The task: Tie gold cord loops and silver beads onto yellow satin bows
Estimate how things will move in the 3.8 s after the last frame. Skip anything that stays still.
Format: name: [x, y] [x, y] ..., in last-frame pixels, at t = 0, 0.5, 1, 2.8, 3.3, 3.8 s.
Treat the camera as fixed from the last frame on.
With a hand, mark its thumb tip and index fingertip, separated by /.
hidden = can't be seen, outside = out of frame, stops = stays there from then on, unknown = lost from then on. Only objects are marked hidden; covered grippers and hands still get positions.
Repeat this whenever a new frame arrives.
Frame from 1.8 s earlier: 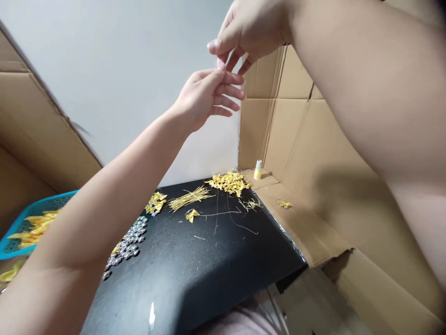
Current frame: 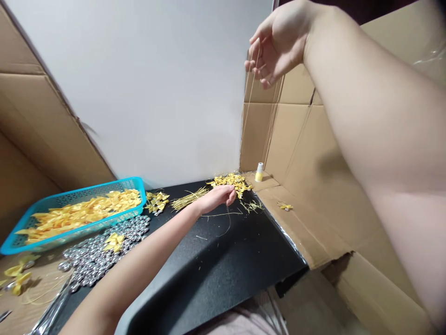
long thin gold cord: [245, 119] [245, 111] [232, 79] [235, 183] [234, 196] [243, 215]
left hand: [236, 187]/[230, 200] [232, 188]/[226, 200] [232, 191]/[225, 203] [183, 287]/[166, 318] unknown
right hand: [254, 52]/[263, 43] [257, 29]/[264, 28] [242, 16]/[249, 23] [273, 108]/[271, 119] [273, 125]/[277, 127] [254, 124]/[259, 128]

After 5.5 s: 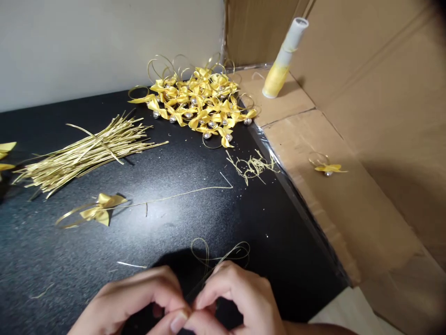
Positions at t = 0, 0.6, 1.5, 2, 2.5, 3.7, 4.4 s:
long thin gold cord: [209, 265] [207, 274] hidden hidden [207, 282] hidden outside
right hand: [179, 324]/[192, 316] [214, 275]/[212, 287] unknown

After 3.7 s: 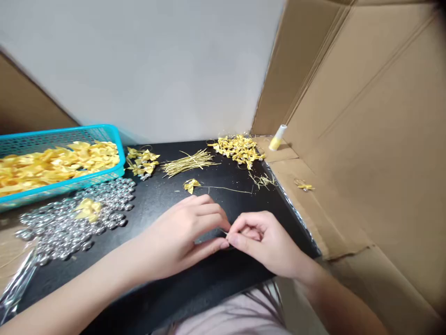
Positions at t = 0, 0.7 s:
long thin gold cord: [227, 234] [218, 227]
left hand: [223, 241]/[227, 238] [186, 251]/[181, 264]
right hand: [225, 241]/[231, 246] [248, 209]/[253, 215]

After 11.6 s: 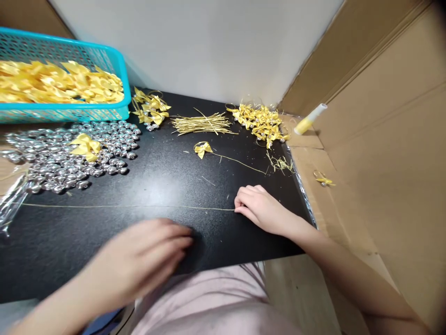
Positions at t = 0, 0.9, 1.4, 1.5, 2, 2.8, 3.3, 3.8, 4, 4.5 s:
long thin gold cord: [132, 207] [132, 208] [131, 211] [131, 210] [134, 211] [122, 212] [114, 215] [122, 216] [117, 215] [234, 125]
right hand: [235, 209]/[241, 212] [226, 191]/[232, 193] [242, 207]/[249, 211] [242, 207]/[248, 211] [246, 201]/[252, 207] [226, 219]/[224, 225] [227, 211]/[232, 214] [234, 209]/[236, 213] [229, 205]/[231, 210] [230, 125]/[236, 128]

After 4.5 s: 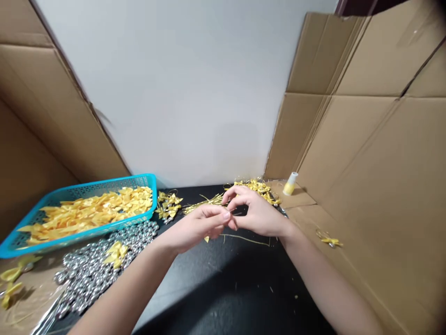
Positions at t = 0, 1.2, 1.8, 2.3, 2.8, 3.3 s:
long thin gold cord: [226, 223] [212, 213] [216, 213] [217, 217] [219, 231] [220, 225]
left hand: [231, 216]/[232, 234] [206, 205]/[208, 221] [210, 209]/[217, 222] [221, 219]/[222, 239] [221, 224]/[221, 241] [222, 223]/[219, 240]
right hand: [224, 221]/[228, 224] [217, 215]/[218, 219] [222, 213]/[222, 219] [218, 214]/[219, 220] [223, 215]/[220, 211] [215, 221]/[215, 224]

